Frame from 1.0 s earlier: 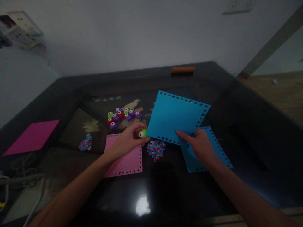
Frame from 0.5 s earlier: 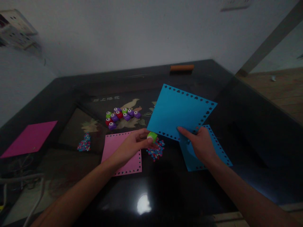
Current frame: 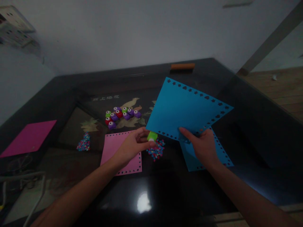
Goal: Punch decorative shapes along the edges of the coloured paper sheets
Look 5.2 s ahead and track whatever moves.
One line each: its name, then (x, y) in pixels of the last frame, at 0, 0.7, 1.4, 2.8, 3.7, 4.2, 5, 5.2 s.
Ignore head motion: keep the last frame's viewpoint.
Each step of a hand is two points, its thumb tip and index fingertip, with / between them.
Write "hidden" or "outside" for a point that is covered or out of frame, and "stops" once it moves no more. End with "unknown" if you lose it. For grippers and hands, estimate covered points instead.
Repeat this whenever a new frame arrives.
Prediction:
blue punched paper sheet: (185, 111) (184, 111) (184, 112) (178, 116) stops
left hand: (157, 143)/(155, 134) (157, 142)/(156, 133) (158, 143)/(156, 132) (155, 137)/(154, 133) stops
right hand: (179, 129)/(183, 136) (178, 129)/(179, 133) (178, 130)/(180, 134) (174, 133)/(175, 137) (174, 134)/(174, 135) (174, 134)/(176, 138) stops

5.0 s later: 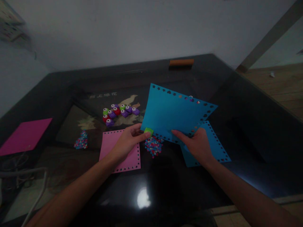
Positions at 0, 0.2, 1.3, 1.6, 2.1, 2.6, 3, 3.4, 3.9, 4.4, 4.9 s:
blue punched paper sheet: (175, 114) (175, 114) (176, 114) (175, 114) (175, 114) (177, 122) (179, 123) (180, 123) (183, 122) stops
green craft punch: (149, 132) (149, 132) (148, 132) (148, 133) (149, 133) (150, 140) (153, 143) (152, 146) (147, 148) stops
left hand: (153, 134)/(153, 129) (152, 133)/(152, 130) (152, 134)/(151, 131) (152, 134)/(151, 131) (153, 134)/(154, 131) (155, 142)/(156, 139) (157, 147)/(157, 141) (155, 151)/(156, 147) (146, 154)/(157, 145) (141, 154)/(155, 144) (141, 154)/(157, 146)
right hand: (172, 131)/(174, 134) (172, 131)/(174, 135) (172, 131)/(175, 136) (172, 131)/(175, 136) (172, 131)/(173, 131) (175, 138)/(174, 134) (176, 138)/(178, 126) (177, 138)/(178, 130) (180, 137)/(180, 128) stops

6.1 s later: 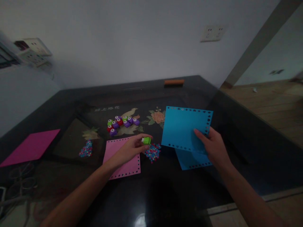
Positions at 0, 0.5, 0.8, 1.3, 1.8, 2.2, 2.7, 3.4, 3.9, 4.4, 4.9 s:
blue punched paper sheet: (187, 129) (198, 137) (197, 140) (198, 140) (199, 141) (197, 145) (195, 147) stops
green craft punch: (146, 141) (172, 117) (175, 114) (175, 112) (175, 109) stops
left hand: (150, 145)/(153, 138) (173, 121)/(174, 116) (176, 116)/(177, 113) unknown
right hand: (194, 130)/(193, 127) (207, 134)/(205, 129) (209, 133)/(203, 130) (209, 133)/(203, 130) (209, 135)/(205, 132) (205, 138)/(204, 136) (201, 141)/(200, 138) (199, 141)/(199, 138) (201, 140)/(202, 133) (203, 141)/(202, 138) (205, 137)/(205, 137)

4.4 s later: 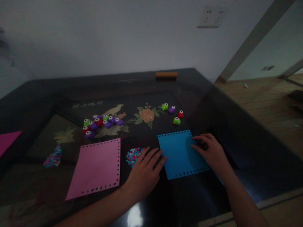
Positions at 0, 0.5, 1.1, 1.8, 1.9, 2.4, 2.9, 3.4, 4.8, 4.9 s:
blue punched paper sheet: (181, 154) (175, 157) stops
light pink punched paper: (97, 166) (97, 166) (97, 166) (97, 166) (97, 166) (97, 166) (96, 166) (90, 164) (111, 151) (111, 151)
left hand: (160, 169)/(167, 158) (150, 167)/(164, 158) (97, 146)/(105, 139) (95, 154)/(99, 140) (96, 155)/(99, 140) (97, 155)/(100, 143) (94, 153)/(97, 141) (84, 145)/(87, 138) (111, 171)/(111, 172) (111, 171)/(110, 174)
right hand: (192, 144)/(192, 139) (195, 139)/(195, 139) (184, 134)/(183, 135) (114, 151)/(115, 137) (115, 151)/(115, 137) (115, 153)/(114, 141) (114, 151)/(113, 143) (113, 145)/(112, 140) (122, 124)/(125, 121) (123, 124)/(125, 121)

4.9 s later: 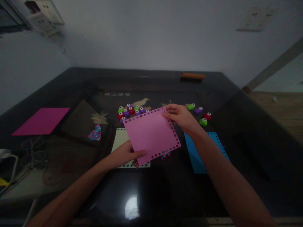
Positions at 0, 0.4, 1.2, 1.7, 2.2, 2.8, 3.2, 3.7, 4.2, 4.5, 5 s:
light pink punched paper: (151, 136) (151, 136) (154, 140) (160, 148) (160, 148) (160, 147) (157, 140) (147, 122) stops
green craft punch: (137, 108) (137, 108) (137, 108) (137, 108) (137, 108) (137, 106) (153, 106) (176, 139) (175, 144) (175, 145) (171, 145)
left hand: (148, 153)/(144, 156) (149, 154)/(145, 158) (149, 157)/(146, 159) (150, 166)/(153, 160) (150, 168)/(153, 159) (150, 168)/(152, 160) (150, 161)/(148, 159) (152, 142)/(149, 149) (157, 143)/(154, 150) stops
right hand: (161, 115)/(163, 113) (162, 115)/(163, 113) (163, 112)/(163, 113) (161, 107)/(161, 110) (139, 105)/(141, 107) (136, 103)/(139, 104) (155, 106)/(153, 105) (177, 139)/(174, 132) (173, 145)/(170, 137) (172, 148)/(170, 139) (171, 147)/(168, 140)

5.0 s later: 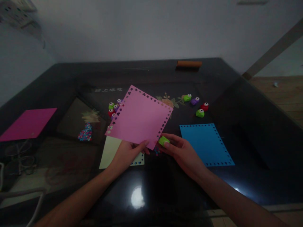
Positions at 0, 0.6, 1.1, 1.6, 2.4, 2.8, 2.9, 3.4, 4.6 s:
light pink punched paper: (140, 118) (142, 119) (145, 122) (144, 123) (145, 123) (144, 124) (144, 124) (145, 124) (144, 122)
left hand: (148, 141)/(147, 149) (150, 143)/(150, 149) (150, 146)/(153, 151) (150, 146)/(152, 153) (150, 146)/(152, 154) (151, 146)/(154, 152) (151, 146)/(154, 153) (151, 146)/(155, 153) (149, 143)/(149, 153)
right hand: (163, 143)/(161, 136) (161, 146)/(160, 138) (158, 149)/(157, 139) (157, 149)/(157, 141) (156, 149)/(157, 142) (157, 149)/(157, 142) (157, 149)/(157, 143) (156, 148)/(158, 143) (156, 148)/(157, 140)

